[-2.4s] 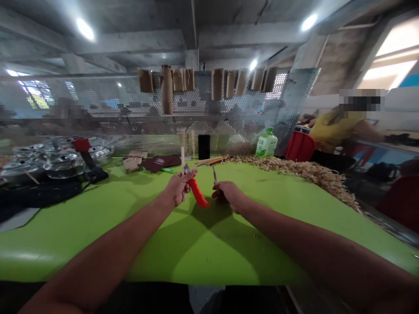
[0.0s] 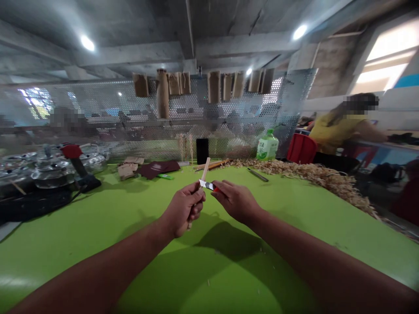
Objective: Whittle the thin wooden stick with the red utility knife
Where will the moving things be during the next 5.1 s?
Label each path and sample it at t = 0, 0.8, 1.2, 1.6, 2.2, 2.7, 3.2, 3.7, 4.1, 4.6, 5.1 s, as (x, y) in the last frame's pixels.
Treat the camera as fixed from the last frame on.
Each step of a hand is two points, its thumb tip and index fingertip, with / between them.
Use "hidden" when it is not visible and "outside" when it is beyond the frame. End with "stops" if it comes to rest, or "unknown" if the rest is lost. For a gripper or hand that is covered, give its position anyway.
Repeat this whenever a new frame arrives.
thin wooden stick: (202, 185) (219, 203) (198, 188) (203, 188) (202, 188) (203, 189) (201, 188) (202, 188) (212, 196) (204, 189) (214, 199)
red utility knife: (217, 189) (256, 156) (225, 180) (219, 187) (221, 185) (221, 185) (224, 182) (219, 187) (250, 162) (221, 185) (250, 161)
left hand: (205, 192)/(207, 191) (216, 206)/(221, 196) (202, 190)/(204, 181) (207, 192)/(210, 190) (203, 191)/(209, 189) (207, 197)/(209, 185) (205, 194)/(205, 182) (206, 194)/(208, 186) (213, 202)/(215, 190) (208, 194)/(209, 186) (214, 203)/(217, 192)
right hand: (214, 192)/(210, 187) (247, 160)/(245, 165) (221, 183)/(218, 179) (216, 190)/(213, 188) (217, 188)/(215, 184) (219, 187)/(216, 183) (222, 183)/(220, 179) (216, 190)/(213, 185) (241, 164)/(240, 168) (217, 189)/(214, 185) (242, 164)/(240, 167)

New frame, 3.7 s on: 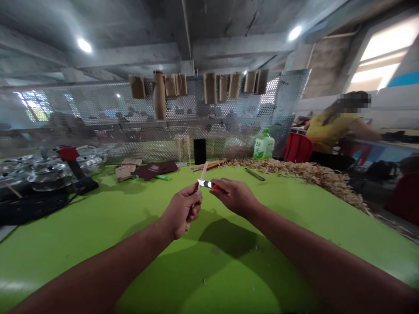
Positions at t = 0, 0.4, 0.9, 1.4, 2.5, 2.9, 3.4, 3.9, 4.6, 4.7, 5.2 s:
thin wooden stick: (198, 188) (209, 196) (200, 189) (211, 199) (201, 193) (200, 189) (208, 197) (200, 192) (201, 194) (199, 193) (200, 190)
red utility knife: (215, 187) (246, 161) (217, 185) (246, 160) (244, 163) (217, 185) (249, 159) (217, 188) (235, 168) (225, 176) (216, 187)
left hand: (203, 194)/(205, 187) (209, 202)/(211, 190) (204, 194)/(206, 186) (210, 202)/(213, 192) (205, 197)/(208, 186) (204, 195)/(206, 184) (210, 202)/(214, 192) (203, 193)/(207, 188) (205, 195)/(209, 187) (202, 193)/(207, 186) (204, 194)/(206, 188)
right hand: (213, 190)/(210, 185) (237, 163)/(237, 168) (214, 189)/(211, 185) (238, 163)/(237, 167) (238, 164)/(237, 166) (214, 190)/(212, 185) (240, 162)/(239, 167) (214, 191)/(210, 186) (232, 171)/(230, 169) (223, 179)/(220, 175) (214, 190)/(212, 187)

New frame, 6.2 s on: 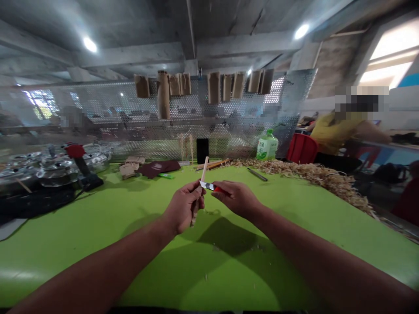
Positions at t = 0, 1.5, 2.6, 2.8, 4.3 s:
thin wooden stick: (202, 186) (203, 185) (201, 183) (203, 182) (213, 197)
red utility knife: (217, 188) (221, 183) (218, 188) (219, 187) (258, 156)
left hand: (204, 189)/(206, 183) (205, 192)/(208, 186) (205, 191)/(207, 183) (206, 191)/(208, 183) (214, 201)/(217, 192)
right hand: (215, 193)/(213, 191) (218, 187)/(216, 182) (215, 193)/(211, 189) (215, 191)/(212, 186) (249, 158)/(248, 165)

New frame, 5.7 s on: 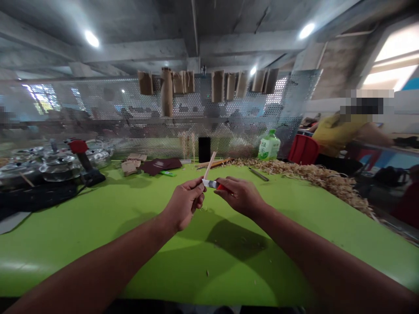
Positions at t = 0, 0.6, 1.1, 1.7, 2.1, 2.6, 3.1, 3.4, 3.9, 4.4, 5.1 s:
thin wooden stick: (204, 181) (207, 188) (202, 182) (202, 182) (205, 182) (203, 187) (202, 184) (204, 183) (209, 189) (202, 183) (212, 190)
red utility knife: (220, 187) (234, 173) (218, 187) (219, 187) (221, 184) (241, 166) (218, 188) (219, 185) (266, 156) (218, 188) (261, 157)
left hand: (206, 187)/(209, 180) (208, 194)/(213, 186) (204, 187)/(207, 178) (205, 188)/(207, 179) (206, 189)/(210, 182) (205, 192)/(208, 182) (204, 189)/(207, 181) (205, 189)/(207, 182) (210, 196)/(213, 186) (203, 186)/(207, 182) (211, 195)/(216, 185)
right hand: (217, 190)/(214, 184) (233, 171)/(232, 166) (215, 192)/(212, 188) (215, 192)/(214, 189) (219, 188)/(216, 184) (238, 169)/(237, 168) (216, 192)/(214, 190) (218, 188)/(215, 184) (255, 156)/(255, 163) (214, 191)/(213, 191) (252, 157)/(251, 166)

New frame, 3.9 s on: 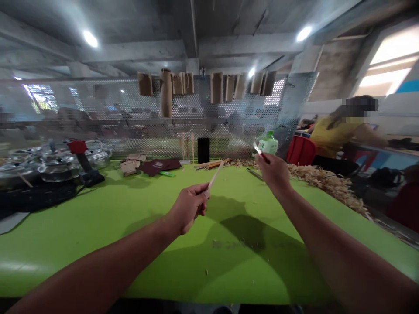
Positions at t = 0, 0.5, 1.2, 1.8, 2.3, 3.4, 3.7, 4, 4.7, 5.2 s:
thin wooden stick: (208, 189) (201, 183) (210, 190) (201, 183) (204, 183) (202, 183) (213, 196) (201, 185) (205, 185) (217, 198)
red utility knife: (263, 156) (216, 187) (259, 157) (218, 187) (221, 183) (218, 185) (245, 159) (239, 166) (221, 183) (261, 156)
left hand: (208, 196)/(212, 186) (202, 186)/(206, 182) (210, 195)/(215, 185) (203, 186)/(207, 183) (205, 189)/(210, 189) (204, 189)/(207, 184) (214, 201)/(217, 192) (203, 189)/(206, 181) (208, 191)/(211, 183) (217, 203)/(221, 194)
right hand: (253, 156)/(252, 163) (213, 190)/(212, 191) (250, 157)/(249, 166) (214, 191)/(213, 192) (218, 185)/(216, 182) (215, 189)/(214, 188) (241, 162)/(240, 167) (235, 169)/(233, 168) (219, 186)/(216, 182) (252, 156)/(252, 165)

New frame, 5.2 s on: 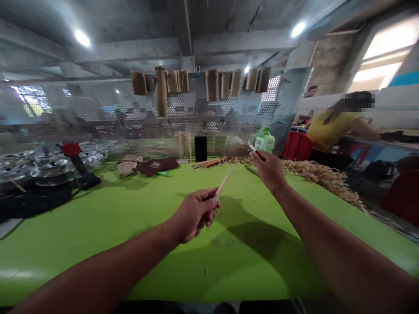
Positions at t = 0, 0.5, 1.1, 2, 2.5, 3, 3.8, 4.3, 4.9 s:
thin wooden stick: (215, 197) (199, 182) (213, 192) (203, 184) (199, 184) (200, 184) (198, 186) (200, 183) (202, 187)
red utility knife: (258, 154) (215, 185) (243, 158) (220, 179) (231, 168) (216, 185) (223, 177) (215, 184) (241, 163)
left hand: (215, 202)/(220, 192) (201, 187)/(204, 178) (212, 198)/(217, 189) (205, 189)/(209, 178) (204, 189)/(204, 176) (205, 188)/(208, 184) (202, 185)/(205, 178) (203, 187)/(207, 190) (204, 189)/(210, 183)
right hand: (249, 154)/(249, 162) (212, 190)/(209, 187) (238, 161)/(238, 167) (216, 184)/(215, 183) (227, 172)/(226, 171) (213, 190)/(212, 189) (219, 181)/(218, 179) (214, 189)/(212, 187) (237, 164)/(237, 167)

